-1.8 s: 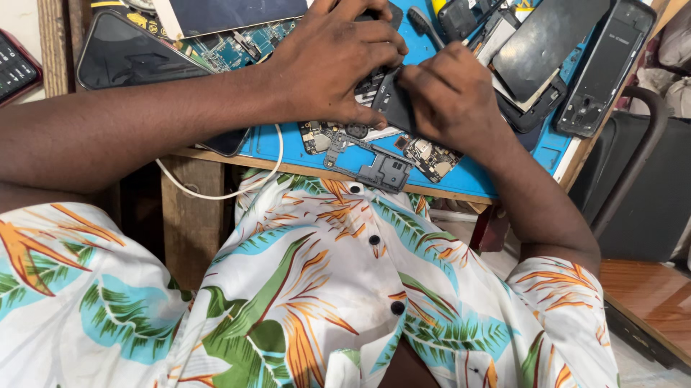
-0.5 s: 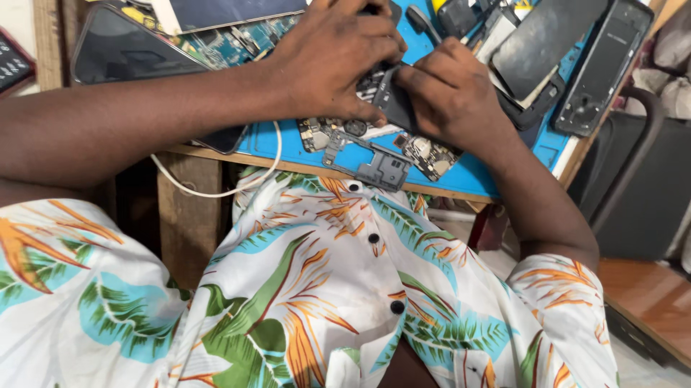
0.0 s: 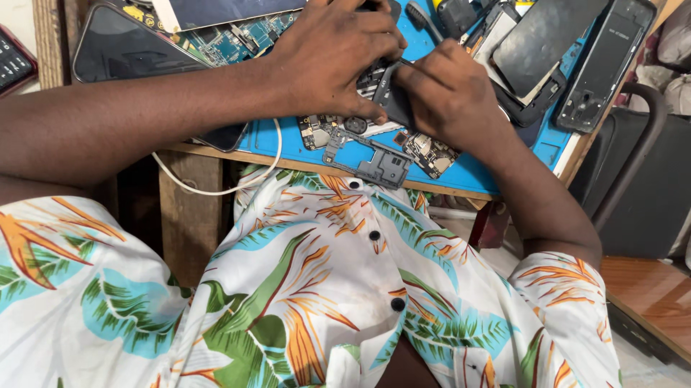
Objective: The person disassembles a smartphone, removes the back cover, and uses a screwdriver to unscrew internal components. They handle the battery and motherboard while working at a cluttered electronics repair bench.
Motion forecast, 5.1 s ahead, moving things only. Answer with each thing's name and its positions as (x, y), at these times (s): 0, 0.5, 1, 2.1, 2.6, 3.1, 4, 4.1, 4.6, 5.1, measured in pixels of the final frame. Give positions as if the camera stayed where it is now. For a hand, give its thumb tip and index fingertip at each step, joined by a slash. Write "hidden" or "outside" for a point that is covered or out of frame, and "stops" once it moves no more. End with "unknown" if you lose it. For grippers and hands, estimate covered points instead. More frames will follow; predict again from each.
black phone back housing: (398, 101) (397, 101) (391, 101) (396, 100) (401, 105) (394, 97) (419, 105) (408, 107) (399, 105) (397, 107)
left hand: (379, 124)/(394, 56) (379, 123)/(393, 55) (376, 126)/(392, 58) (380, 127)/(394, 57) (379, 121)/(391, 53) (377, 118)/(388, 50) (389, 84)/(373, 67) (389, 82)/(368, 63) (373, 124)/(393, 66) (375, 125)/(395, 63)
right hand: (413, 86)/(398, 74) (417, 85)/(401, 69) (401, 94)/(396, 75) (406, 96)/(401, 84) (418, 102)/(407, 90) (410, 101)/(396, 92) (442, 71)/(453, 68) (425, 89)/(432, 84) (410, 99)/(412, 92) (404, 100)/(402, 87)

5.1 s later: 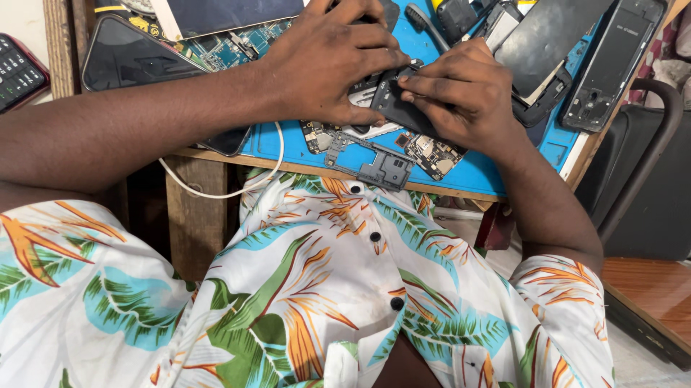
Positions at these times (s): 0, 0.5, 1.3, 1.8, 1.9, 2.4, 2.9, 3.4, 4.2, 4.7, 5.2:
black phone back housing: (399, 105) (399, 101) (399, 98) (400, 85) (401, 84) (400, 86) (401, 87) (400, 86) (406, 96) (414, 83) (413, 86)
left hand: (377, 123)/(397, 59) (378, 122)/(401, 53) (378, 118)/(397, 54) (377, 120)/(398, 55) (376, 120)/(399, 54) (373, 121)/(398, 55) (377, 121)/(400, 50) (378, 120)/(400, 51) (377, 119)/(400, 51) (379, 95)/(405, 43) (389, 91)/(400, 51)
right hand: (407, 97)/(404, 84) (407, 100)/(409, 91) (408, 100)/(405, 91) (413, 119)/(398, 110) (414, 113)/(399, 106) (411, 122)/(397, 111) (411, 106)/(404, 100) (414, 101)/(405, 98) (416, 82)/(423, 79) (426, 82)/(429, 79) (426, 77)/(431, 72)

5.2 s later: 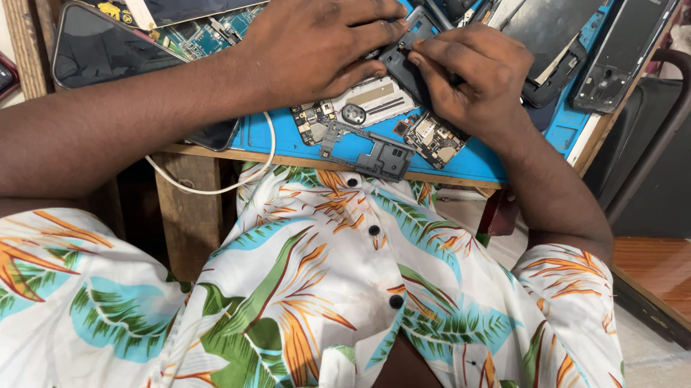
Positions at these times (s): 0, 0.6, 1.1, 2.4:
black phone back housing: (408, 67) (408, 47) (400, 67) (400, 51)
right hand: (422, 57)/(427, 51) (406, 90)/(390, 74) (416, 63)/(412, 63) (414, 80)/(395, 74)

